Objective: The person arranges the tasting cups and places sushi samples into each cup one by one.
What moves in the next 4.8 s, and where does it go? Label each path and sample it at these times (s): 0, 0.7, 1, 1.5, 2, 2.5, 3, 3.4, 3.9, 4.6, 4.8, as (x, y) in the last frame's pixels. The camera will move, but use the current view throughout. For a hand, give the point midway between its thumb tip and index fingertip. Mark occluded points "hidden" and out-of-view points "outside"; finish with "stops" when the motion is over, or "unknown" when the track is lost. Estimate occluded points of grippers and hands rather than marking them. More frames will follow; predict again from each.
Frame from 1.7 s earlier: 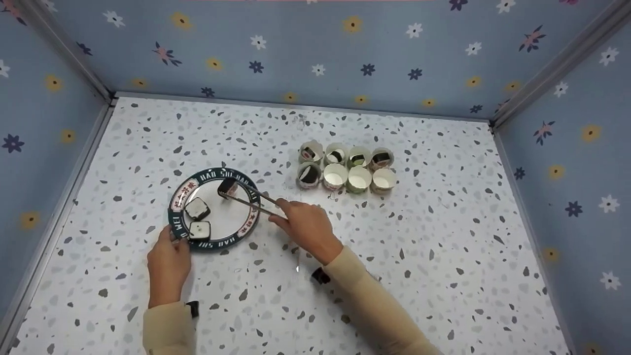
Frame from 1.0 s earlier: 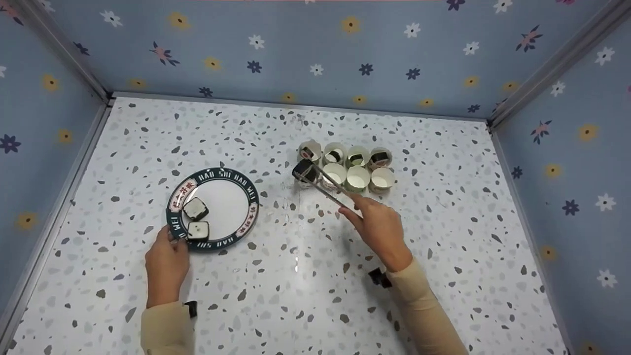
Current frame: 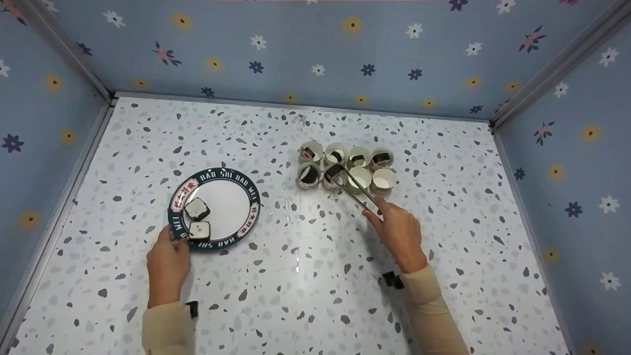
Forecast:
metal tongs: (361, 194) (361, 195) (359, 192) (326, 203) (258, 225) (237, 238) (234, 238) (244, 235) (273, 218) (328, 202) (348, 199)
seaweed-wrapped sushi piece with dotted white top: (200, 230) (200, 230) (200, 230) (200, 230) (200, 230) (200, 230) (200, 230) (208, 225) (241, 205) (301, 181) (321, 176)
right hand: (361, 202) (361, 205) (358, 197) (329, 207) (269, 229) (250, 241) (248, 242) (255, 238) (283, 225) (336, 209) (353, 207)

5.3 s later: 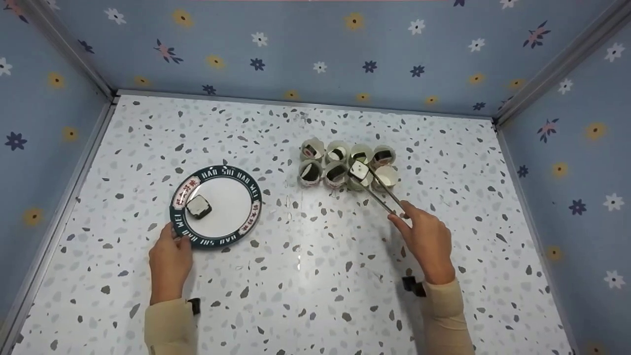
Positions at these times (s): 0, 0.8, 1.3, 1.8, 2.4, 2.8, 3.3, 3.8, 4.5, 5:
metal tongs: (382, 195) (385, 196) (383, 196) (354, 198) (298, 203) (258, 214) (236, 219) (228, 217) (231, 216) (257, 209)
seaweed-wrapped sushi piece with white top: (198, 207) (198, 207) (198, 207) (198, 207) (198, 207) (198, 207) (198, 207) (199, 207) (202, 205) (223, 194)
right hand: (386, 207) (387, 208) (386, 207) (357, 205) (303, 208) (267, 216) (245, 219) (243, 223) (244, 222) (268, 215)

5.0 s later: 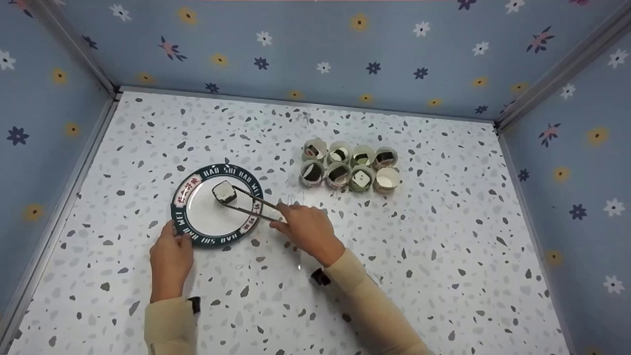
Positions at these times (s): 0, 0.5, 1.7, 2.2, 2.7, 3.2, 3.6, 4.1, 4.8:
metal tongs: (258, 208) (297, 202) (407, 200) (415, 202) (414, 203) (413, 202) (403, 199) (386, 198) (341, 198)
seaweed-wrapped sushi piece with white top: (225, 192) (264, 183) (383, 172) (391, 173) (389, 175) stops
right hand: (269, 215) (307, 212) (409, 215) (415, 215) (414, 216) (413, 212) (402, 209) (389, 207) (349, 204)

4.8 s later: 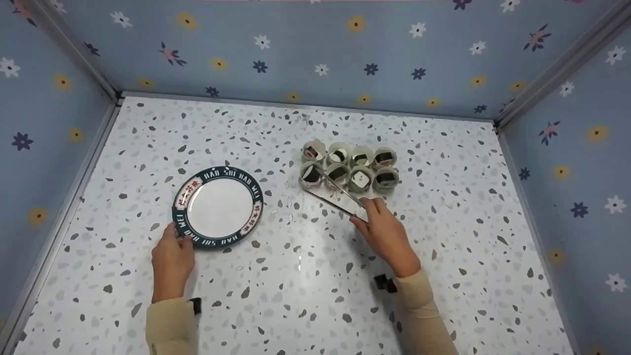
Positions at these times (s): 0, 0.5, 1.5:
metal tongs: (340, 198) (308, 205) (265, 216)
right hand: (348, 204) (318, 207) (278, 216)

